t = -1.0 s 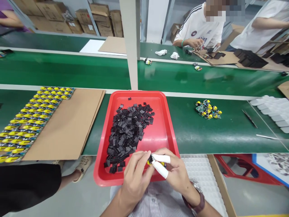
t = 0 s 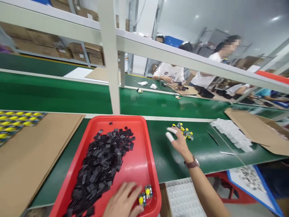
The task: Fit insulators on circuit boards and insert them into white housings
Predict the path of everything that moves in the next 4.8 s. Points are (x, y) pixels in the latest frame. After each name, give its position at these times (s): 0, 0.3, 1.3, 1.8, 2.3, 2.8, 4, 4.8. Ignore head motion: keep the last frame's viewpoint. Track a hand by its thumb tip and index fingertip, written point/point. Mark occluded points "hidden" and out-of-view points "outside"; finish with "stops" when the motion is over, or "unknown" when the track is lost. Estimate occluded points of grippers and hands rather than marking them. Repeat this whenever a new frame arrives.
green circuit board with yellow transformer: (142, 200) (137, 200) (115, 195) (116, 194) (123, 188) (128, 189) (125, 194) (173, 146)
small black insulator: hidden hidden (124, 187) (126, 187) (132, 191) (130, 189) (127, 190) hidden
right hand: (168, 134)/(166, 130) (133, 150)/(132, 147) (131, 189)/(125, 181) (130, 192)/(127, 186) (136, 194)/(134, 191) (134, 194)/(131, 196) (129, 202)/(128, 189) (176, 146)/(174, 146)

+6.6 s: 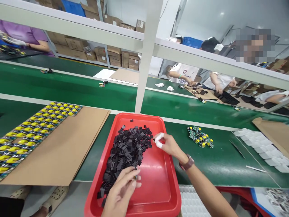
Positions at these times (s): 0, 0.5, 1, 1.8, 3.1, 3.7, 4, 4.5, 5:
green circuit board with yellow transformer: (135, 177) (149, 177) (153, 176) (150, 180) (155, 176) (158, 177) (159, 179) stops
small black insulator: (154, 139) (149, 174) (153, 174) (153, 180) (156, 179) stops
left hand: (136, 180)/(139, 171) (145, 174)/(150, 180) (150, 178)/(154, 183) (149, 183)/(152, 182) (147, 184)/(147, 172) (154, 189)/(155, 175) (154, 191)/(156, 178) stops
right hand: (156, 142)/(156, 143) (152, 184)/(151, 173) (157, 178)/(155, 172) (155, 182)/(154, 178) (158, 183)/(156, 179) (159, 183)/(157, 179) (160, 185)/(158, 182) (159, 185)/(156, 187) (157, 183)/(155, 180)

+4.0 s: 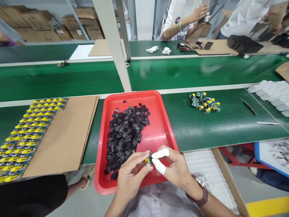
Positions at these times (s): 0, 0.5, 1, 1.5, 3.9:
left hand: (150, 166)/(150, 156) (150, 165)/(151, 155) (150, 164)/(152, 154) (151, 165)/(153, 155) (133, 154)/(133, 147)
right hand: (155, 160)/(151, 159) (155, 161)/(151, 163) (152, 160)/(150, 157) (153, 159)/(149, 159) (183, 104)/(181, 100)

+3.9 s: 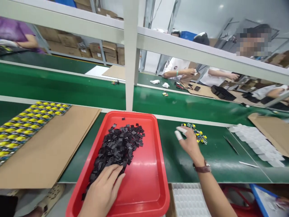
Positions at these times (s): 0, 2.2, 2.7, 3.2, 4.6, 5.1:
handful of yellow and green circuit boards: hidden hidden hidden (132, 153) hidden (124, 188)
right hand: (177, 132)/(175, 128) (149, 147)/(148, 144) (153, 149)/(153, 144) (137, 178)/(140, 153) unknown

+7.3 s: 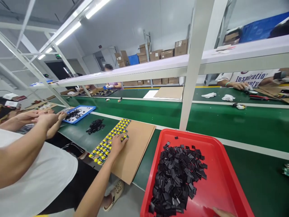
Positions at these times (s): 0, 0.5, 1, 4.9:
handful of yellow and green circuit boards: (124, 137) (124, 129) (146, 125) outside
left hand: (127, 138)/(125, 134) (129, 127)/(126, 126) (148, 125)/(145, 125) (208, 188)/(211, 192)

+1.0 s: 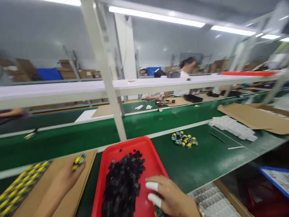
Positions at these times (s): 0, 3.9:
handful of yellow and green circuit boards: (79, 162) (168, 196)
left hand: (84, 159)/(81, 162) (147, 185)/(152, 187)
right hand: (154, 201)/(148, 188) (187, 175)/(184, 168)

